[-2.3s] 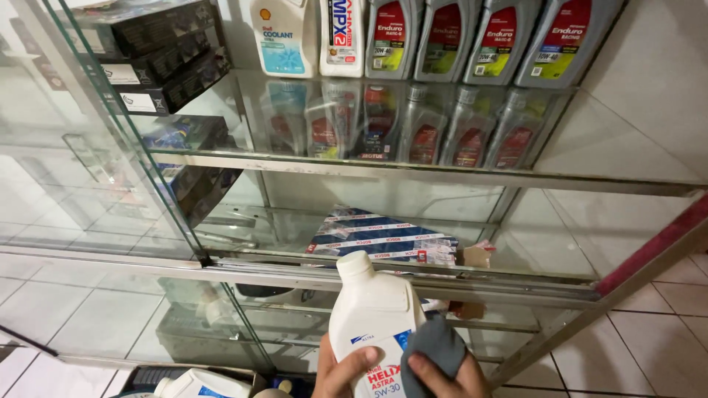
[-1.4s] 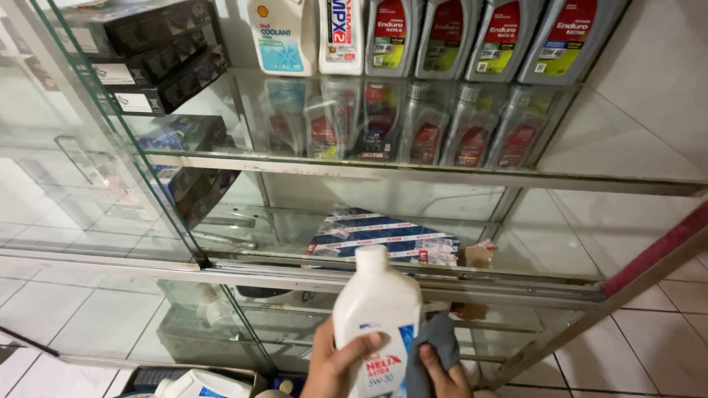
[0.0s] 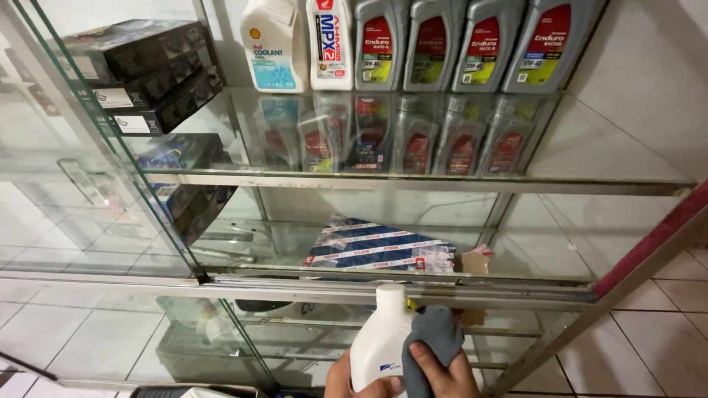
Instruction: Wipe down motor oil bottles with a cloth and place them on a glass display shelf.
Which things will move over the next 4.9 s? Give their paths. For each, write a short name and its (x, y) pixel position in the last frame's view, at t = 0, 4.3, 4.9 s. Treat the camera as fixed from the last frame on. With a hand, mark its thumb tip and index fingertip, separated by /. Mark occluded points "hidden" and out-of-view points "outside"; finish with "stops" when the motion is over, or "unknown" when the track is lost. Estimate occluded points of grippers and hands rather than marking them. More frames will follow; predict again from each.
white Shell Helix oil bottle: (387, 363) (418, 360) (418, 359)
gray and yellow cloth: (433, 341) hidden (476, 349)
left hand: (397, 384)/(388, 342) (427, 388)/(377, 323) (433, 393)/(375, 322)

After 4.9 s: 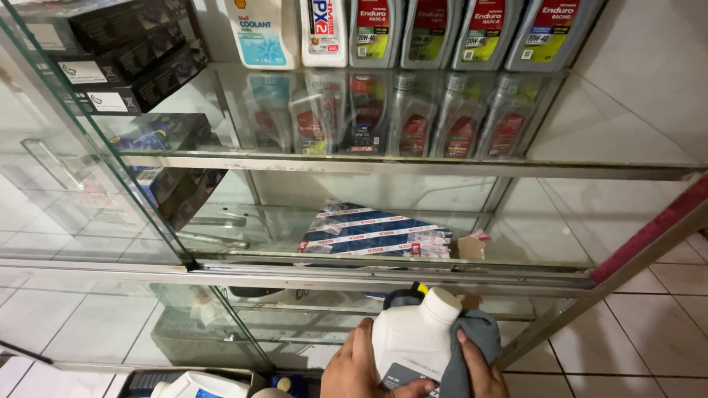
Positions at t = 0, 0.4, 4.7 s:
white Shell Helix oil bottle: (414, 356) (402, 356) (378, 338)
gray and yellow cloth: (473, 343) (454, 339) (434, 332)
left hand: (430, 392)/(369, 318) (419, 389)/(365, 318) (388, 381)/(365, 300)
right hand: (450, 357)/(450, 330) (444, 360)/(441, 333) (417, 362)/(422, 336)

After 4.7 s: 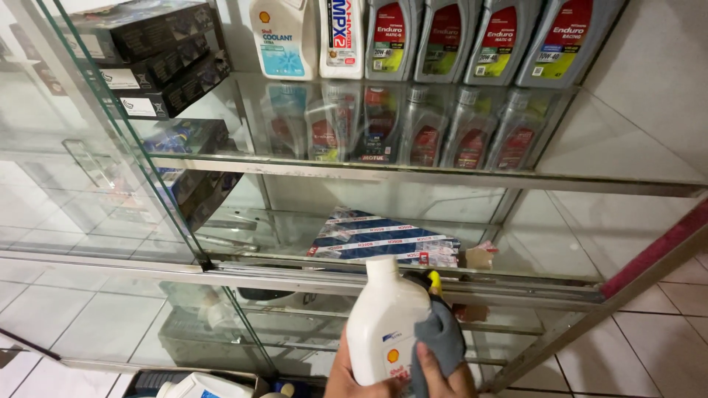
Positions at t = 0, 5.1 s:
white Shell Helix oil bottle: (386, 337) (362, 318)
gray and yellow cloth: (440, 336) (400, 333)
left hand: (394, 380)/(374, 301) (341, 348)/(370, 332)
right hand: (422, 366)/(428, 340) (366, 380)/(371, 367)

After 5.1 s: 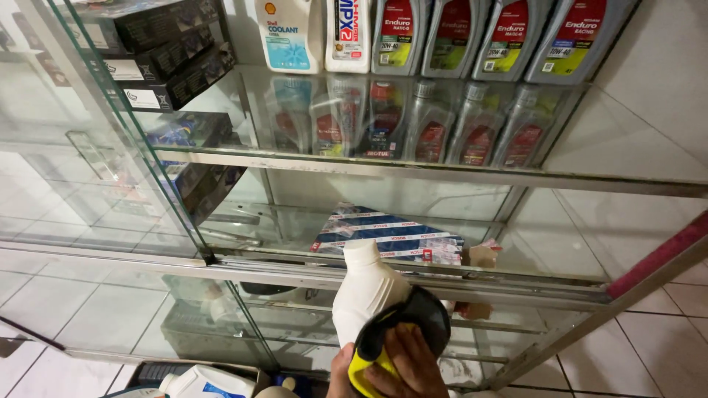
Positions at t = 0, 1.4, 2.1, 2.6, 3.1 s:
white Shell Helix oil bottle: (365, 315) (381, 313) (387, 320) (397, 328) (408, 348)
gray and yellow cloth: (403, 332) hidden hidden (439, 345) (452, 301)
left hand: (343, 345)/(372, 330) (394, 343)/(343, 285) (400, 356)/(380, 298) (406, 371)/(382, 299) (402, 367)/(386, 343)

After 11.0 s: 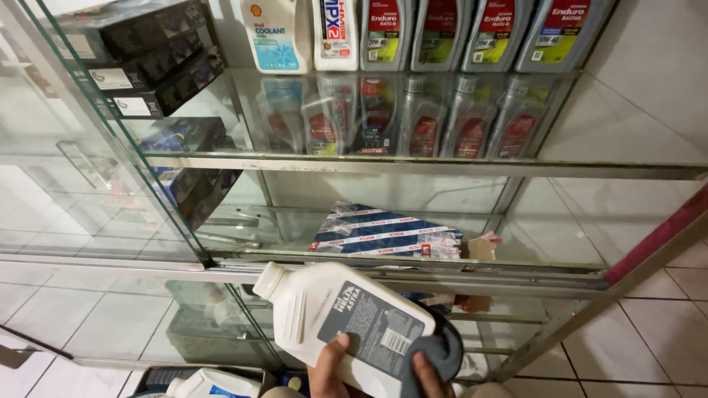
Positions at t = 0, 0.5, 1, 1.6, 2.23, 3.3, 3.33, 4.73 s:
white Shell Helix oil bottle: (348, 325) (362, 327) (356, 325) (367, 330) (357, 318) (356, 299) (355, 301) (362, 325)
gray and yellow cloth: hidden hidden hidden (422, 338) (411, 314) (417, 340) (417, 341) (418, 349)
left hand: (338, 339)/(329, 311) (349, 339)/(339, 312) (343, 338)/(335, 309) (374, 358)/(365, 312) (347, 345)/(359, 315) (366, 334)/(333, 290) (360, 330)/(331, 289) (342, 348)/(335, 304)

